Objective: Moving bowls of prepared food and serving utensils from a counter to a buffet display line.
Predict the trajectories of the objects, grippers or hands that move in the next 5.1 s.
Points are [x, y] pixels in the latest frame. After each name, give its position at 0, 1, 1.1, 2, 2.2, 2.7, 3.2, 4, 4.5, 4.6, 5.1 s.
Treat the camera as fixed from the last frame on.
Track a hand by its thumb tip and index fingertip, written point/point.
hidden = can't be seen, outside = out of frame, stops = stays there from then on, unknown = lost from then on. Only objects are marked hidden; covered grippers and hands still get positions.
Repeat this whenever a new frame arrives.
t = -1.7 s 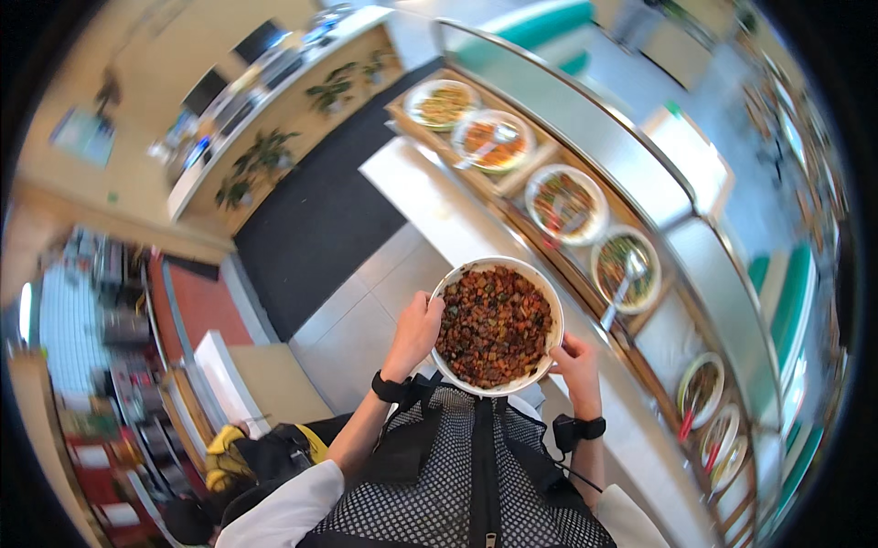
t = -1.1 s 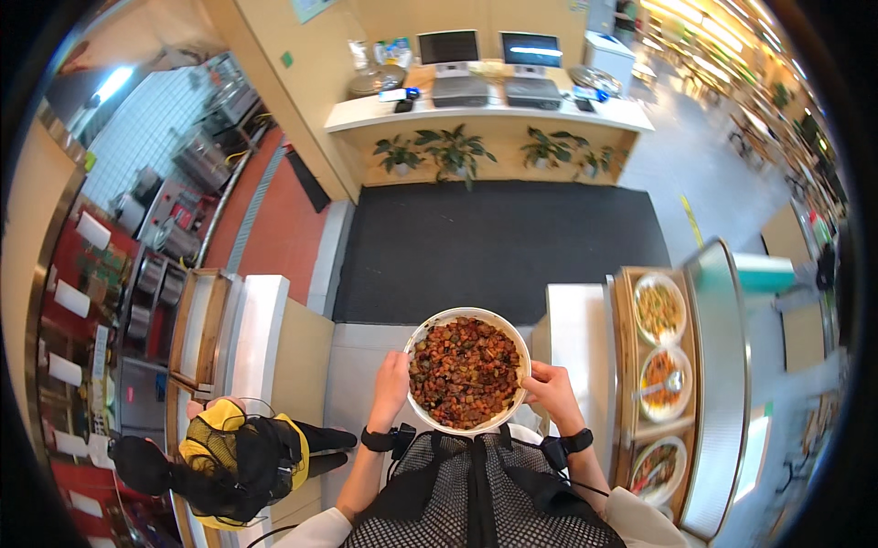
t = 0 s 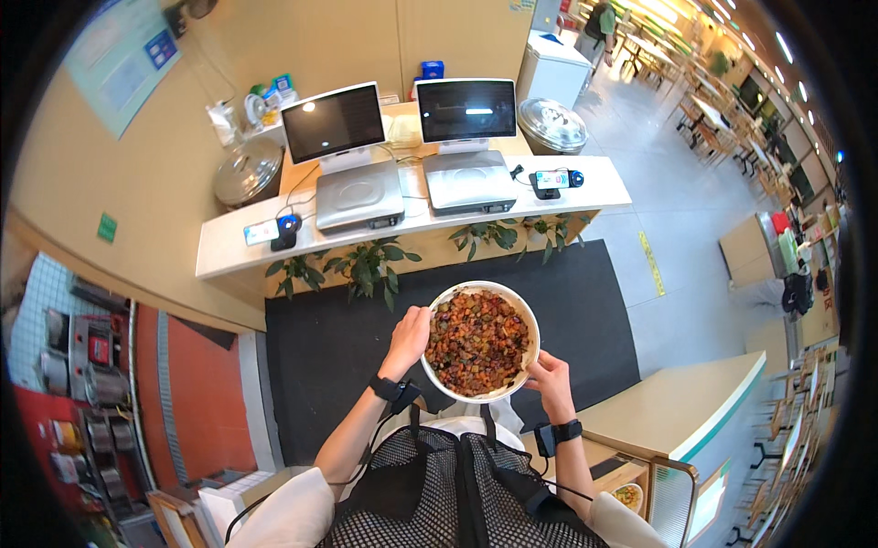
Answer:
white bowl of reddish-brown diced stir-fry: [477, 341] [474, 188] [472, 184] [475, 181] [475, 181] [475, 181] [475, 181] [475, 181] [475, 181] [475, 181] [495, 185]
left hand: [428, 313]/[426, 317] [440, 186]/[441, 193] [438, 185]/[439, 189] [415, 389]/[413, 400] [431, 361]/[427, 364] [410, 267]/[414, 272] [419, 420]/[417, 422] [426, 339]/[431, 345] [411, 301]/[412, 306] [415, 258]/[416, 261] [466, 167]/[462, 169]
right hand: [529, 357]/[522, 349] [505, 199]/[502, 197] [503, 194]/[499, 192] [573, 294]/[569, 301] [587, 308]/[585, 315] [573, 244]/[566, 250] [601, 323]/[596, 324] [583, 282]/[576, 287] [583, 280]/[580, 283] [571, 249]/[566, 252] [530, 186]/[528, 177]

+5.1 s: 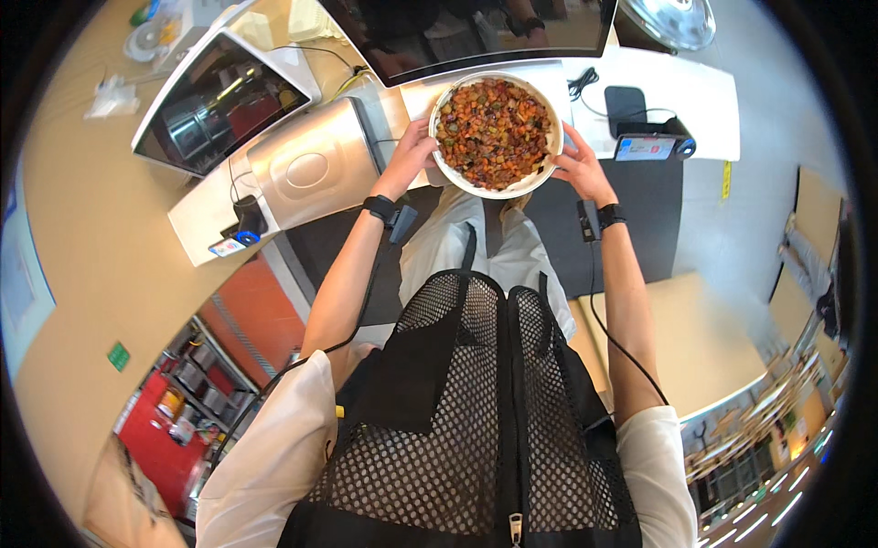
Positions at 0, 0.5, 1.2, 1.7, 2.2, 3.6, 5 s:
white bowl of reddish-brown diced stir-fry: [495, 134] [516, 111] [696, 365] [695, 435] [696, 458] [739, 407] [746, 429]
left hand: [436, 135]/[435, 117] [458, 113]/[454, 90] [705, 332]/[704, 320] [712, 413]/[709, 405] [708, 440]/[708, 430] [747, 389]/[743, 377] [672, 429]/[667, 423]
right hand: [554, 154]/[560, 118] [587, 138]/[584, 102] [683, 405]/[697, 388] [669, 460]/[675, 453] [673, 476]/[677, 470] [729, 417]/[733, 407] [723, 438]/[719, 436]

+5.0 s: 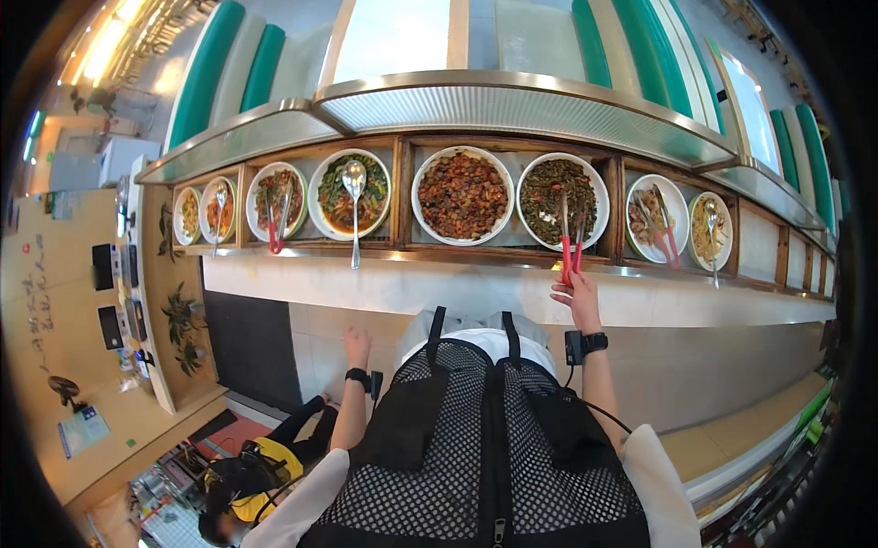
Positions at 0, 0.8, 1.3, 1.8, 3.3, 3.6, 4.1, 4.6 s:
white bowl of chopped dark greens: [561, 200] [561, 200] [561, 200] [548, 202] [326, 343] [280, 329] [199, 324] [170, 303]
red-handled metal tongs: [571, 242] [467, 227] [480, 242] [480, 242] [480, 242] [480, 242] hidden hidden
left hand: [365, 328]/[354, 324] [363, 312]/[363, 310] [449, 225]/[453, 217] [528, 160]/[509, 156] [275, 350]/[286, 352] [237, 344]/[249, 344] [175, 351]/[185, 350] [147, 328]/[156, 328]
right hand: [569, 266]/[560, 269] [495, 244]/[488, 249] [590, 244]/[590, 240] [566, 234]/[571, 229] [367, 331]/[354, 310] [300, 314]/[292, 299] [187, 306]/[184, 299] [151, 292]/[151, 289]

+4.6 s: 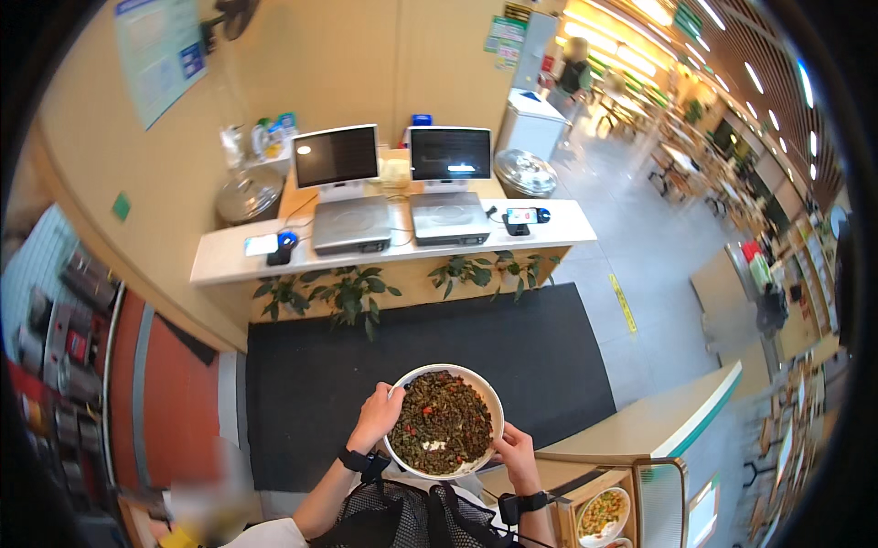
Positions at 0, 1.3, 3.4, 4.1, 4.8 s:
white bowl of chopped dark greens: [443, 421] [443, 210] [452, 198] stops
left hand: [399, 384]/[393, 390] [410, 249]/[406, 256] [365, 410]/[362, 412] [366, 320]/[369, 327] [364, 314]/[367, 318]
right hand: [493, 434]/[488, 419] [473, 266]/[469, 259] [542, 419]/[542, 422] [536, 334]/[529, 339] [514, 322]/[508, 325]

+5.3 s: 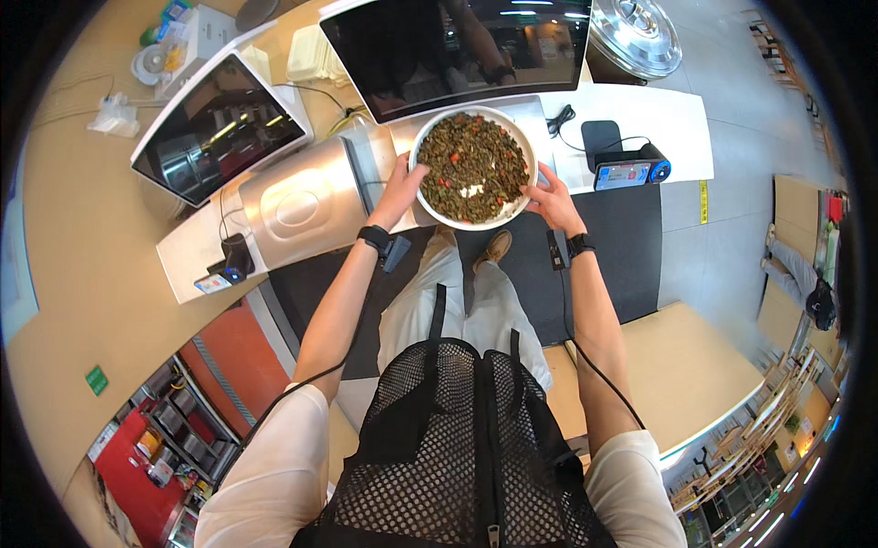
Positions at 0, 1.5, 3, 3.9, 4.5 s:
white bowl of chopped dark greens: [472, 167] [524, 489] [522, 542] [547, 533] [555, 518]
left hand: [425, 163]/[418, 150] [534, 430]/[531, 417] [520, 517]/[520, 510] [556, 516]/[552, 510] [570, 501]/[567, 495]
right hand: [525, 185]/[528, 158] [494, 462]/[513, 456] [514, 531]/[526, 523] [536, 529]/[546, 524] [541, 516]/[548, 512]

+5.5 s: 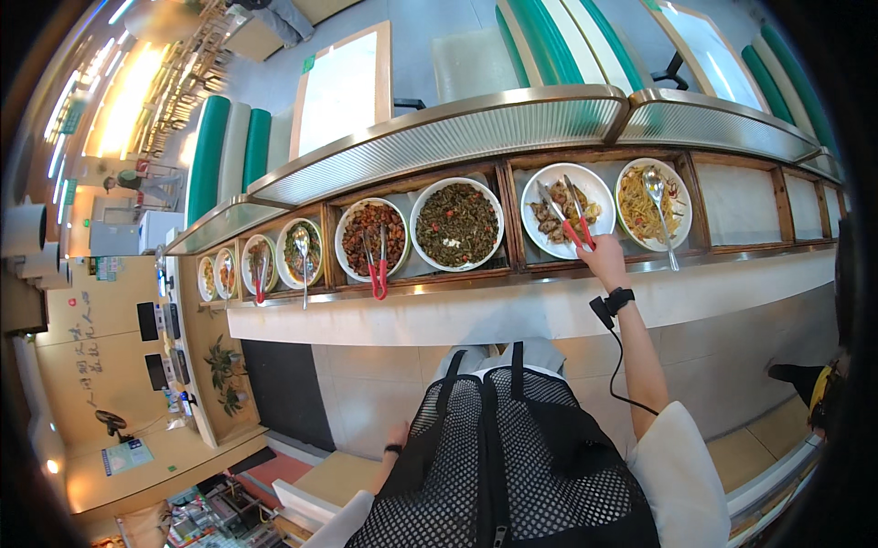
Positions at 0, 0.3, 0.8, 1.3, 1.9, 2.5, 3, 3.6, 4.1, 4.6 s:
white bowl of pale meat and yellow pieces: [567, 210] [567, 210] [567, 210] [567, 210] [565, 207] [482, 290] [335, 441] [265, 455] [222, 436] [180, 383]
red-handled metal tongs: [572, 219] [538, 238] [469, 251] [474, 264] [474, 264] [474, 264] [474, 264] hidden hidden hidden
left hand: [414, 422]/[408, 420] [414, 405]/[411, 402] [399, 383]/[404, 382] [435, 275]/[446, 273] [532, 189]/[527, 186] [439, 269]/[439, 274] [337, 424]/[348, 421] [298, 458]/[307, 454] [253, 447]/[262, 444] [200, 385]/[207, 383]
right hand: [578, 244]/[592, 246] [552, 264]/[558, 262] [501, 265]/[513, 254] [610, 249]/[616, 246] [584, 253]/[585, 244] [570, 284]/[560, 271] [391, 367]/[385, 360] [284, 408]/[286, 406] [237, 397]/[241, 397] [199, 353]/[201, 353]

